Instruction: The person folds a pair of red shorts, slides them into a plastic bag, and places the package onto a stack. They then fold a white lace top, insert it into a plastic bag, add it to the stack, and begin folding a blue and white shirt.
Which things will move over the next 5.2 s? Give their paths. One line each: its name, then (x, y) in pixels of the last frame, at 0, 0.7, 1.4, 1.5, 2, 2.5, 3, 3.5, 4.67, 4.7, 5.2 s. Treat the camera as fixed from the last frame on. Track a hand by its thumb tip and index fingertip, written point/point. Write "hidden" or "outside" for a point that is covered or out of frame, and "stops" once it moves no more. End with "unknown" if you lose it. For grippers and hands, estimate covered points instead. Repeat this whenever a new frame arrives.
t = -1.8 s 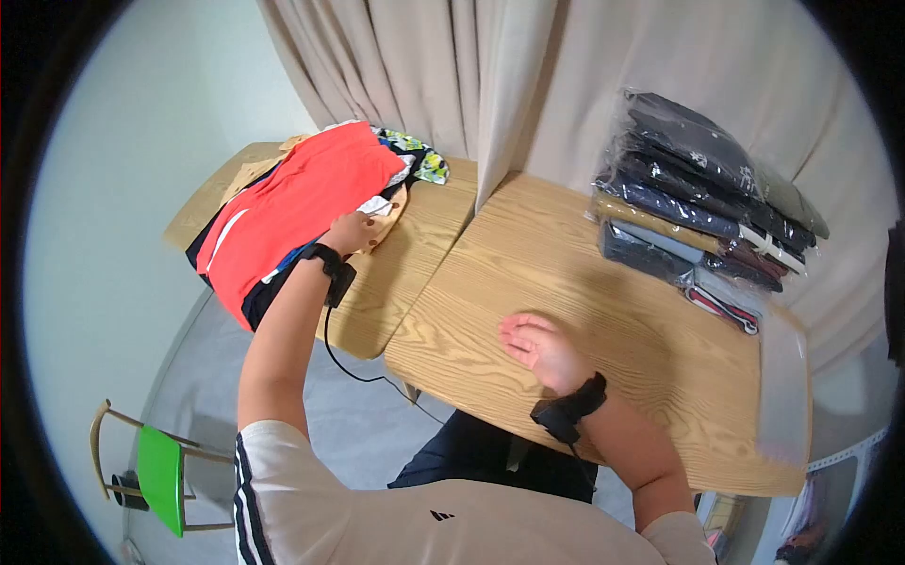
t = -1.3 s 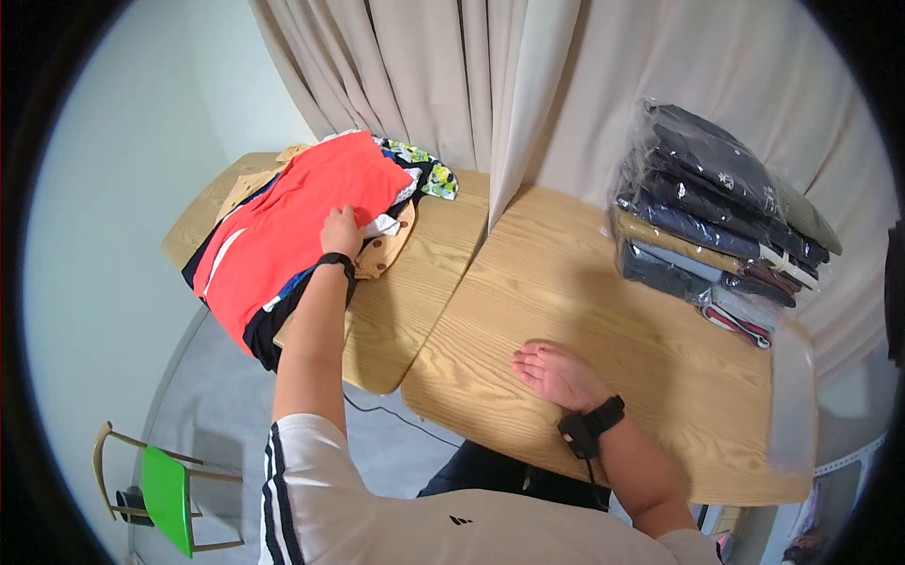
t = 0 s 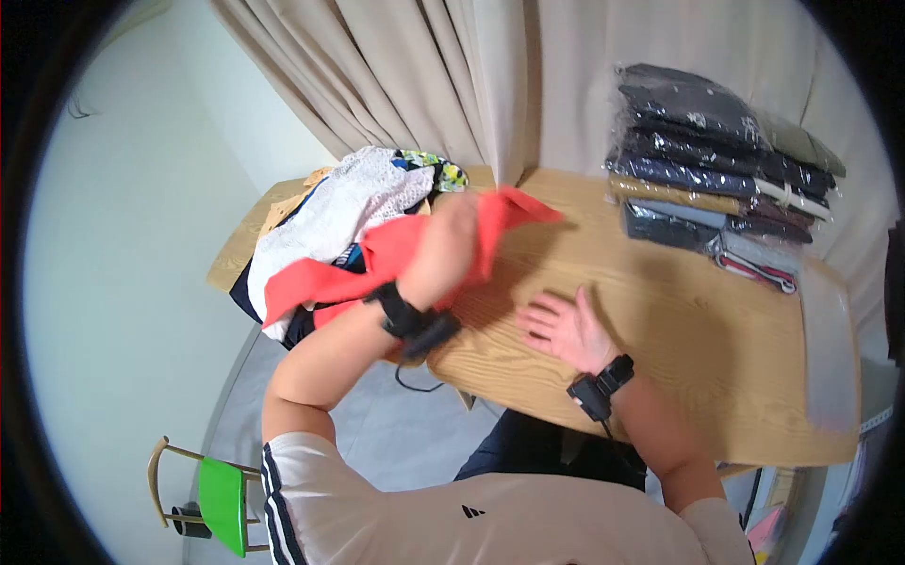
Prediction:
red pants: (396, 254) (513, 320) (450, 343) (428, 361) (302, 413) (325, 451) (334, 403) (367, 393) (362, 419) (358, 412) (258, 374)
left hand: (470, 205)/(478, 207) (488, 248)/(467, 226) (355, 286)/(360, 278) (314, 314)/(319, 308) (195, 399)/(202, 388) (226, 427)/(233, 414) (271, 394)/(279, 395) (361, 395)/(349, 375) (321, 383)/(306, 366) (313, 378)/(298, 362) (169, 396)/(159, 364)
right hand: (572, 289)/(535, 304) (591, 291)/(574, 284) (567, 289)/(553, 281) (546, 291)/(531, 282) (404, 338)/(389, 326) (394, 388)/(385, 391) (384, 354)/(378, 341) (377, 380)/(370, 369) (378, 401)/(379, 356) (380, 405)/(382, 356) (392, 422)/(401, 383)

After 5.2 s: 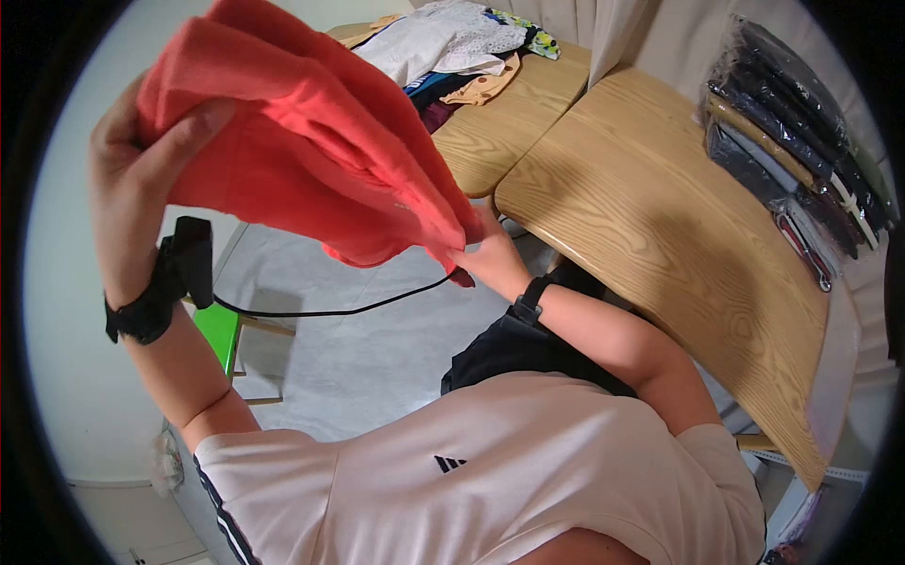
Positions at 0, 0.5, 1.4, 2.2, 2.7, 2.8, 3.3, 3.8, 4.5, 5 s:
red pants: (318, 141) (259, 252) (698, 193) (675, 274) (682, 272) (682, 272) (689, 271) (691, 272) (687, 271) (685, 253)
right hand: (446, 247)/(465, 206) (465, 255)/(462, 250) (838, 357)/(840, 352) (790, 359)/(790, 368) (807, 351)/(814, 347) (799, 345)/(803, 336) (804, 333)/(809, 342) (803, 347)/(803, 346) (802, 353)/(800, 360) (758, 341)/(763, 323)

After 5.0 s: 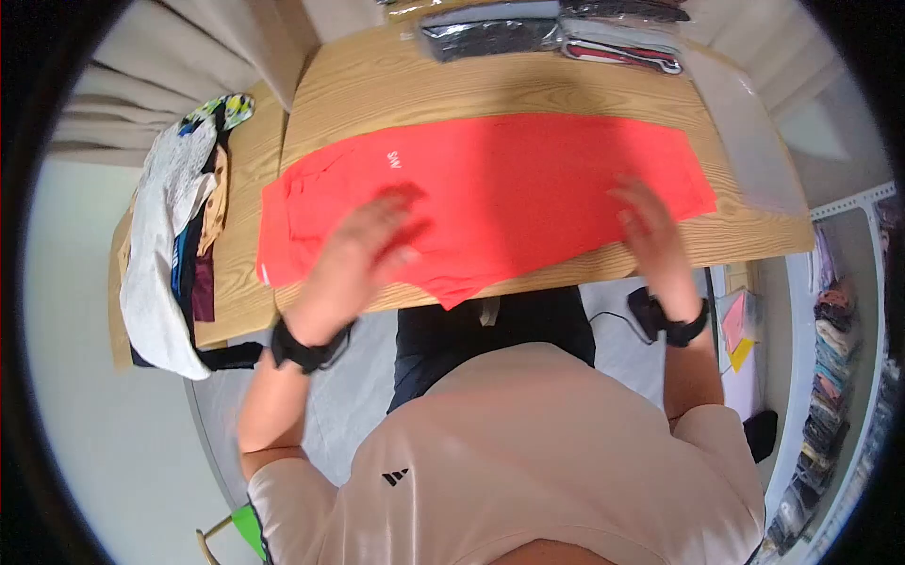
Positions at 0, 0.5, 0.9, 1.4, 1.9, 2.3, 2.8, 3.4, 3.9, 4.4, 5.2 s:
red pants: (478, 198) (478, 198) (458, 202) (459, 198) (464, 193) (470, 192) (504, 191) (499, 191) (426, 201) (445, 197) (413, 200)
left hand: (413, 259)/(411, 215) (458, 299)/(458, 258) (436, 304)/(437, 277) (397, 279)/(388, 266) (397, 243)/(386, 230) (460, 276)/(454, 237) unknown
right hand: (625, 217)/(616, 193) (506, 296)/(493, 242) (490, 297)/(479, 248) (514, 268)/(509, 242) (500, 223)/(516, 220) (510, 222)/(524, 221) (690, 214)/(718, 206) (697, 193)/(685, 180) (515, 228)/(518, 169) (646, 160)/(649, 127) (483, 243)/(475, 194)

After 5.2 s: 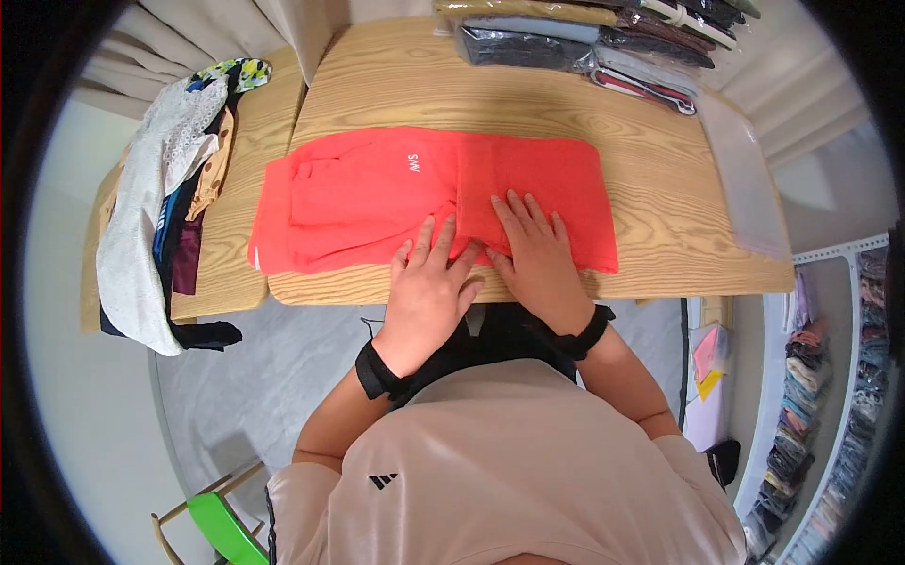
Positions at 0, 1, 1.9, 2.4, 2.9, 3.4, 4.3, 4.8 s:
red pants: (438, 195) (432, 200) (530, 201) (542, 205) (540, 204) (538, 206) (535, 206) (533, 200)
left hand: (476, 284)/(474, 243) (264, 216)/(268, 211) (498, 169)/(500, 146) (465, 268)/(485, 209) (474, 263)/(488, 207) (476, 266)/(492, 215) (479, 276)/(495, 217) (481, 275)/(495, 216)
right hand: (501, 248)/(502, 199) (478, 269)/(474, 221) (481, 272)/(490, 239) (579, 270)/(598, 237) (619, 226)/(645, 204) (618, 183)/(619, 160) (626, 202)/(634, 202) (608, 227)/(616, 216)

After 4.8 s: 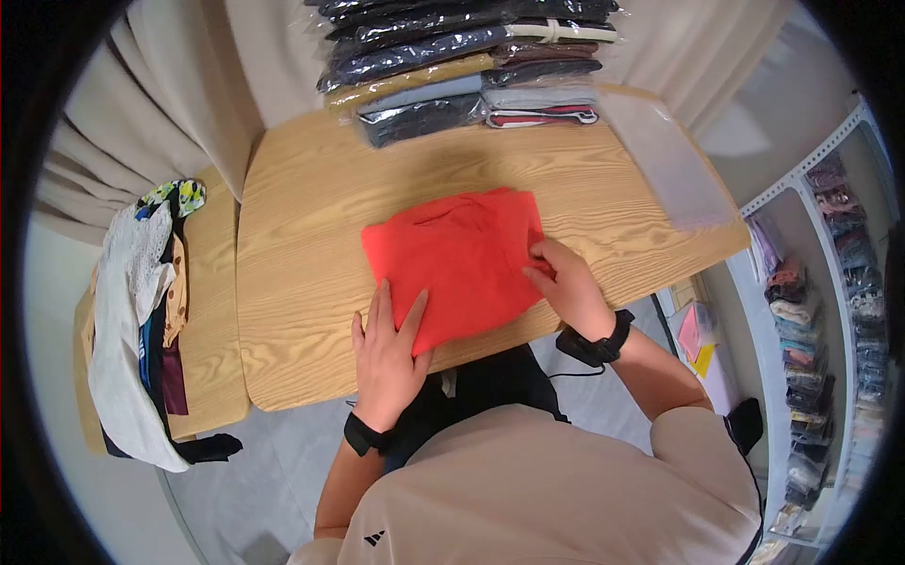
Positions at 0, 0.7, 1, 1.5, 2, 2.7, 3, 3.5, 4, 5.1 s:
red pants: (455, 266) (462, 257) (462, 257) (462, 257) (462, 257) (462, 257) (462, 257) (462, 257) (465, 259) (535, 322)
clear plastic bag: hidden (670, 154) (667, 156) (666, 158) (331, 168) (269, 280) (312, 295) (312, 295) (312, 295) (305, 285)
left hand: (425, 348)/(420, 295) (440, 349)/(424, 295) (440, 350)/(425, 295) (442, 349)/(422, 295) (337, 371)/(295, 323) (238, 375)/(208, 352) (210, 352)/(175, 338) (384, 386)/(360, 328) (472, 336)/(480, 294) (354, 371)/(326, 335)
right hand: (528, 270)/(532, 257) (658, 192)/(666, 192) (664, 188)/(667, 192) (719, 140)/(704, 131) (291, 257)/(274, 272) (267, 374)/(274, 357) (291, 426)/(289, 394) (591, 282)/(589, 271) (554, 272)/(539, 289) (586, 314)/(568, 298)

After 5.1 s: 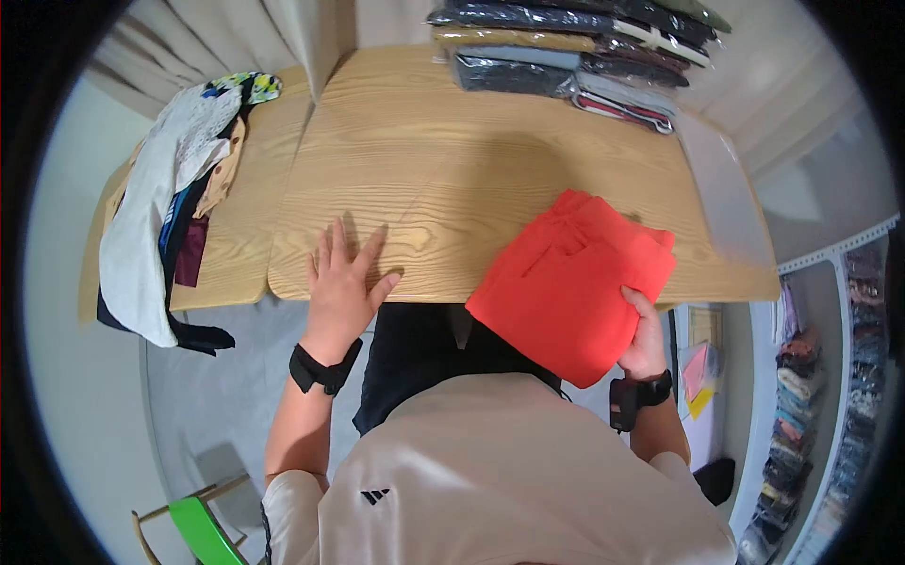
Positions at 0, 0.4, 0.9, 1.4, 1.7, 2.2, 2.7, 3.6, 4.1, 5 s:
red pants: (573, 287) (580, 249) (533, 248) (485, 249) (435, 270) (400, 253) (385, 223) (444, 248) (415, 235) (402, 205)
clear plastic bag: (361, 191) (372, 193) (359, 189) (362, 193) (370, 175) (351, 167) (357, 166) (415, 179) (388, 162) (402, 179)
left hand: (390, 275)/(374, 232) (394, 302)/(389, 259) (377, 296)/(364, 255) (328, 285)/(334, 235) (324, 274)/(323, 223) (324, 283)/(330, 232) (314, 285)/(307, 243) (357, 317)/(344, 304) (355, 299)/(349, 289) (351, 288)/(339, 285)
right hand: (626, 289)/(611, 271) (632, 272)/(621, 245) (581, 261)/(569, 227) (536, 251)/(512, 213) (459, 239)/(443, 241) (409, 208)/(395, 220) (402, 182)/(390, 190) (477, 216)/(460, 216) (430, 190)/(421, 193) (444, 255)/(431, 207)

